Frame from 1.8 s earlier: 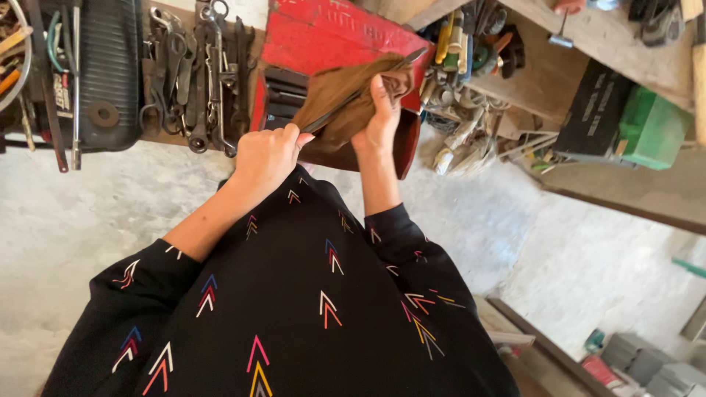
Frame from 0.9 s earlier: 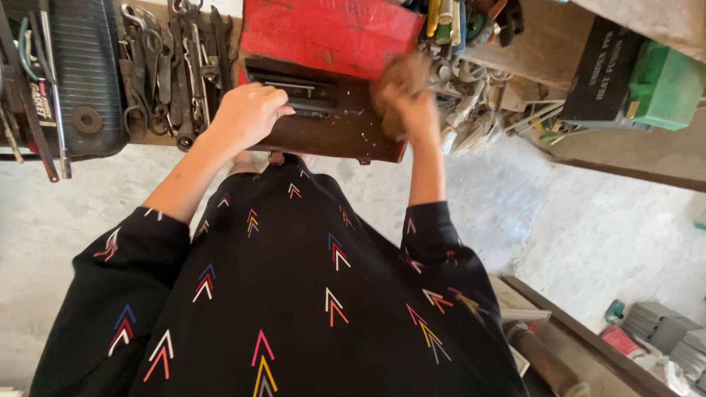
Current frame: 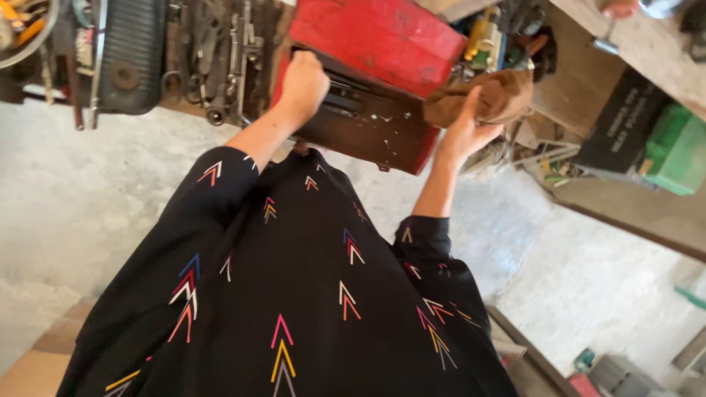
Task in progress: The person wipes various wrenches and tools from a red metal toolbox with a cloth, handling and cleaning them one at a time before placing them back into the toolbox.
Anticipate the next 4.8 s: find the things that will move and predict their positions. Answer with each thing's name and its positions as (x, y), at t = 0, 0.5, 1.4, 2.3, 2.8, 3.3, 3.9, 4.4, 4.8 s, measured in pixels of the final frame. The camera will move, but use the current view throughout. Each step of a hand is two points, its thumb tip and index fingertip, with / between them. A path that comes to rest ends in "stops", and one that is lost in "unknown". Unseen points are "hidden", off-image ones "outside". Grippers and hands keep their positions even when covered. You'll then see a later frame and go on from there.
brown cloth: (483, 99) (396, 65) (375, 82) (403, 90) (399, 93) (373, 99) (380, 91) (379, 119) (344, 119)
dark flat wrench with wide curved jaw: (173, 64) (198, 42) (291, 60) (375, 126) (369, 114) (400, 82) (327, 58) (342, 109) (318, 110)
left hand: (314, 81)/(312, 79) (213, 61)/(192, 54) (297, 64)/(286, 46) (371, 134)/(365, 129) (374, 117)/(350, 119) (364, 101)/(348, 61) (295, 8)/(319, 16) (320, 89)/(322, 84) (276, 108)/(272, 92)
right hand: (476, 92)/(502, 92) (439, 75)/(432, 59) (407, 97)/(399, 75) (441, 85)/(422, 67) (412, 78)/(422, 76) (387, 104)/(384, 88) (398, 92)/(394, 83) (373, 134)/(380, 120) (342, 132)/(343, 125)

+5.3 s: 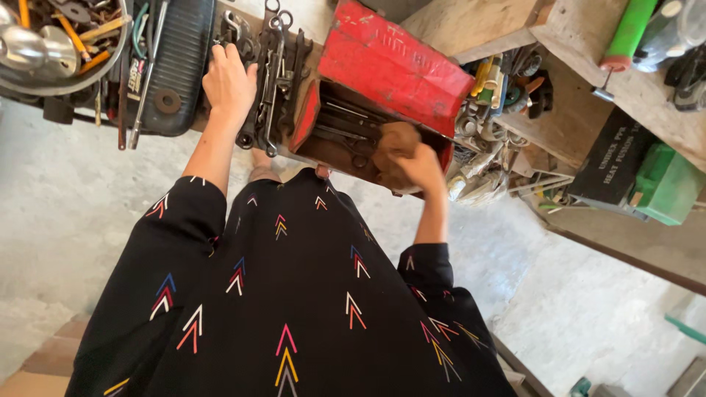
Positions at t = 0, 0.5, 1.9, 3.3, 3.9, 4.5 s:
brown cloth: (397, 151) (412, 140) (407, 124) (399, 122) (375, 144) (374, 142)
dark flat spanner with rounded end: (235, 55) (236, 59) (417, 143) (382, 108) (345, 113) (345, 113)
left hand: (255, 66)/(232, 51) (232, 61)/(222, 57) (409, 144)/(403, 141) (386, 93)/(379, 100) (320, 101)/(313, 85) (240, 87)/(232, 83)
right hand: (394, 155)/(403, 148) (459, 133)/(439, 120) (432, 119)/(437, 106) (401, 117)/(405, 120) (378, 131)/(380, 124) (376, 127)/(387, 125)

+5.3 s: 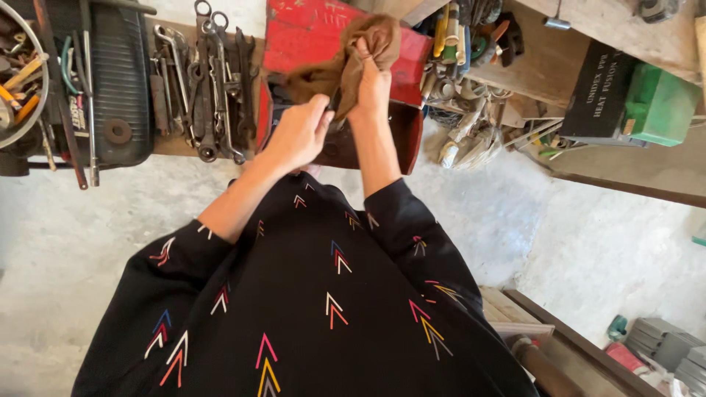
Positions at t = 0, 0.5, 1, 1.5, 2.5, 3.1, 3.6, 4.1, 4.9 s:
brown cloth: (351, 64) (349, 51) (355, 65) (341, 106) (361, 123) (336, 126) (361, 124) (379, 118) (356, 74)
dark open-end wrench: (333, 101) (331, 88) (338, 58) (318, 95) (330, 117) (302, 110) (302, 110) (302, 110) hidden
small gray open-end wrench: hidden hidden hidden hidden hidden hidden (173, 100) (200, 109) (342, 111)
left hand: (329, 114)/(322, 109) (329, 100)/(323, 94) (332, 102)/(329, 96) (324, 86)/(310, 92) (309, 111)/(309, 112) (210, 120)/(196, 117) (198, 111)/(188, 109) (196, 100)/(193, 100) (335, 127)/(340, 108)
right hand: (358, 45)/(354, 42) (367, 40)/(367, 30) (357, 72)/(363, 46) (327, 120)/(334, 111) (356, 118)/(362, 99) (326, 108)/(333, 104) (345, 118)/(367, 111) (379, 111)/(395, 93) (350, 91)/(373, 65)

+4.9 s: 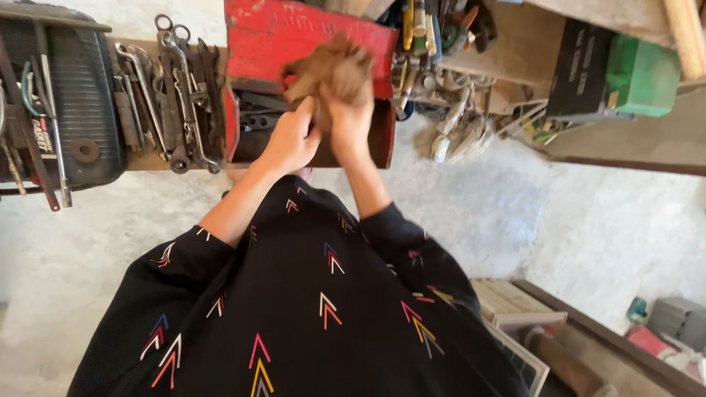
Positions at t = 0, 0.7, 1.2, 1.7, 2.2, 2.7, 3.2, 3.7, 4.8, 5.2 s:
brown cloth: (329, 73) (384, 52) (323, 95) (349, 84) (352, 75) (352, 122) (348, 120) (345, 117) (345, 120) (339, 117)
small gray open-end wrench: (317, 110) (331, 114) (318, 94) (312, 112) (312, 110) (293, 121) (273, 123) stops
long chrome offset ring wrench: (149, 99) (149, 99) (149, 99) (149, 99) (149, 99) (149, 99) (149, 99) (149, 99) (135, 77) (153, 69)
left hand: (313, 127)/(316, 108) (316, 142)/(309, 140) (305, 138)/(301, 120) (312, 118)/(304, 106) (298, 105)/(293, 99) (286, 115)/(286, 114) (191, 125)/(181, 122) (170, 106)/(164, 104) (161, 102)/(149, 95) (180, 91)/(168, 84)
right hand: (325, 90)/(345, 63) (402, 40)/(399, 44) (319, 108)/(332, 82) (341, 87)/(351, 72) (355, 73)/(373, 57) (352, 120)/(361, 101) (345, 115)/(355, 97) (342, 112)/(352, 93) (343, 116)/(354, 95) (345, 112)/(358, 92)

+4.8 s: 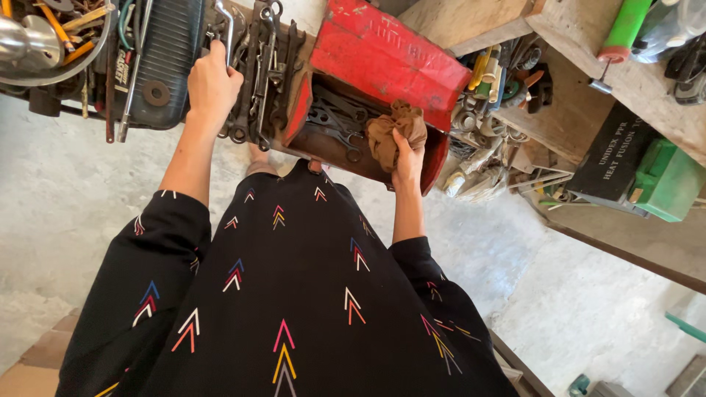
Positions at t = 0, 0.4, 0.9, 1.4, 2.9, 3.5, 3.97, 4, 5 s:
brown cloth: (395, 135) (393, 131) (449, 97) (475, 99) (448, 132) (430, 116) (457, 112) (463, 117) (443, 127)
long chrome offset ring wrench: (228, 42) (261, 44) (429, 127) (471, 115) (412, 158) (426, 142) (428, 134) (433, 130) (411, 139)
left hand: (229, 67)/(221, 58) (258, 64)/(249, 55) (381, 148)/(378, 136) (402, 140)/(397, 129) (368, 169)/(362, 176) (383, 140)/(359, 138) (381, 134)/(360, 133) (381, 134)/(361, 133) (360, 146)/(338, 140)
right hand: (396, 131)/(411, 114) (401, 129)/(417, 113) (457, 103)/(457, 95) (455, 113)/(467, 98) (476, 122)/(460, 109) (437, 116)/(447, 105) (460, 108)/(472, 104) (467, 111)/(478, 108) (436, 121)/(443, 116)

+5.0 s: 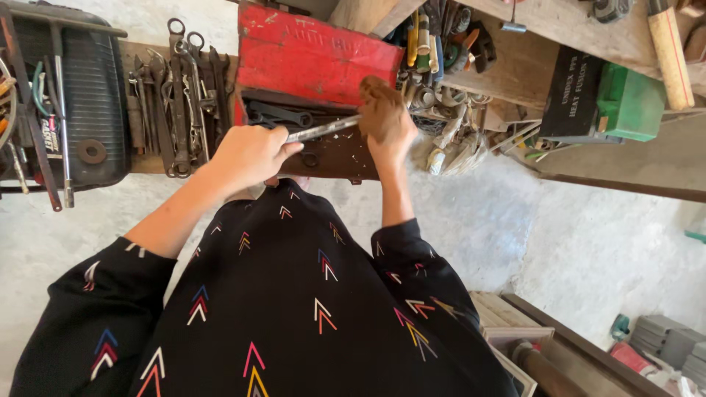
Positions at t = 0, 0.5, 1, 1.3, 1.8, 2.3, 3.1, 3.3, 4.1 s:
brown cloth: (382, 108) (431, 72) (429, 78) (379, 84) (331, 106) (348, 123) (348, 120) (366, 114) (320, 106)
long chrome offset ring wrench: (325, 129) (369, 113) (354, 112) (326, 109) (334, 87) (289, 119) (293, 122) (285, 129) (274, 120)
left hand: (299, 148)/(277, 149) (344, 136)/(318, 145) (322, 136)/(311, 162) (306, 131)/(291, 146) (284, 108)/(260, 107) (255, 80)/(258, 97) (267, 114)/(269, 112) (272, 127)/(266, 117) (193, 115)/(184, 120)
right hand: (373, 103)/(378, 97) (425, 77)/(442, 69) (456, 88)/(436, 71) (377, 74)/(389, 67) (325, 106)/(329, 96) (339, 148)/(340, 123) (337, 123)/(357, 106) (354, 112)/(367, 104) (326, 110)/(331, 93)

